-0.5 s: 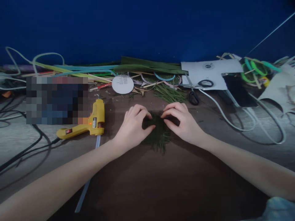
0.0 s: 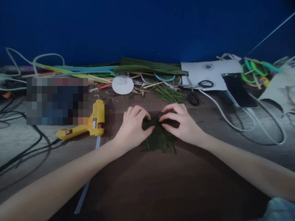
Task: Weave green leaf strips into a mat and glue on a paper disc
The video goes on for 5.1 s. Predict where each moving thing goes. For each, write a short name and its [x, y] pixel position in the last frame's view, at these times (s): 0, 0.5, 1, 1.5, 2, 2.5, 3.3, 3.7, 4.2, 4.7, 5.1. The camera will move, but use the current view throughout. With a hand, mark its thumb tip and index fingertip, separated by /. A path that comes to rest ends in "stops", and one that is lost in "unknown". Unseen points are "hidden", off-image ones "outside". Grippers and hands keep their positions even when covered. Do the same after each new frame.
left hand: [150, 126]/[148, 121] [150, 126]/[146, 122] [150, 126]/[145, 122] [150, 126]/[146, 123] [149, 124]/[146, 121] [142, 116]/[146, 118] [146, 138]/[145, 136] [145, 144]/[144, 138] stops
right hand: [164, 123]/[161, 123] [164, 123]/[159, 123] [164, 124]/[159, 122] [164, 124]/[159, 122] [169, 120]/[162, 119] [166, 122]/[163, 121] [162, 138]/[160, 138] [161, 140]/[162, 139] stops

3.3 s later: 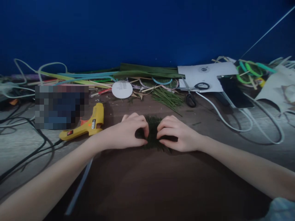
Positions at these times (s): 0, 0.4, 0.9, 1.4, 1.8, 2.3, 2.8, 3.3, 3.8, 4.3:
left hand: [145, 140]/[145, 138] [144, 146]/[143, 140] [145, 144]/[144, 141] [145, 144]/[144, 142] [145, 146]/[144, 142] [152, 146]/[144, 142] [152, 147]/[144, 142] [146, 145]/[144, 143] stops

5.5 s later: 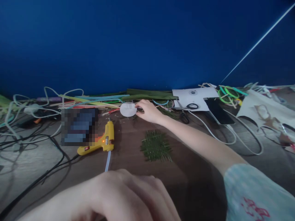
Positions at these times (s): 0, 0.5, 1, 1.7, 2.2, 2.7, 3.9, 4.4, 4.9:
white and green paper disc on a stick: [128, 109] [131, 105] [158, 111] [160, 139] [157, 146] stops
right hand: [137, 113]/[134, 109] [129, 113]/[129, 100] [161, 103]/[155, 113] [156, 129]/[156, 127] [153, 137]/[153, 137] [154, 137]/[153, 134] [164, 129]/[163, 130] [163, 127]/[162, 128] [162, 125]/[162, 128]

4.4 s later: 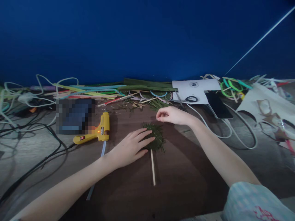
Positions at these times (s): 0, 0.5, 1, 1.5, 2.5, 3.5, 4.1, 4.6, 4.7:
white and green paper disc on a stick: [151, 138] [151, 138] [151, 138] [151, 137] [146, 128] stops
yellow hot glue gun: [101, 130] [101, 130] [101, 130] [101, 130] [102, 128] hidden [123, 137] [119, 138] [119, 138]
left hand: [146, 149]/[155, 140] [145, 145]/[154, 139] [145, 145]/[155, 139] [141, 138]/[149, 129] [97, 129]/[105, 120] unknown
right hand: [158, 119]/[157, 121] [157, 118]/[158, 121] [157, 120]/[157, 122] [147, 153]/[157, 155] [157, 136]/[167, 144] [161, 110]/[161, 120] stops

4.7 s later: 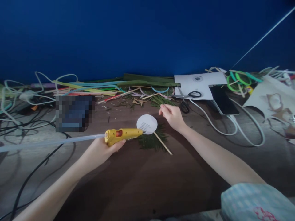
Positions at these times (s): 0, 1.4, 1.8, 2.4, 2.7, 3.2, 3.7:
yellow hot glue gun: [119, 135] [113, 132] [112, 132] [113, 130] [113, 130] [113, 128] [114, 126]
left hand: [122, 142]/[116, 149] [117, 139]/[115, 140] [116, 138]/[109, 145] [117, 136]/[116, 137] [118, 135]/[116, 136] [118, 134]/[111, 143] [120, 131]/[116, 135]
right hand: [161, 106]/[162, 116] [161, 106]/[162, 117] [161, 106]/[162, 117] [161, 107]/[162, 117] [158, 111]/[158, 116] [149, 125]/[149, 119] [149, 126]/[149, 119]

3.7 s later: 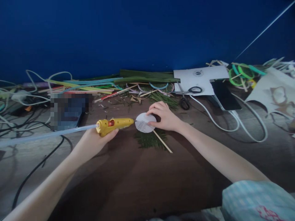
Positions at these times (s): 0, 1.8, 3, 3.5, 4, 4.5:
yellow hot glue gun: [110, 125] [114, 114] [118, 113] [118, 112] [118, 111] [123, 110]
left hand: [116, 131]/[113, 134] [119, 120]/[113, 126] [123, 119]/[116, 129] [122, 119]/[116, 126] [124, 118]/[115, 126] [128, 117]/[120, 122]
right hand: [147, 124]/[147, 117] [149, 123]/[148, 117] [150, 123]/[146, 107] [150, 123]/[146, 107] [149, 123]/[145, 107] [149, 123]/[147, 105]

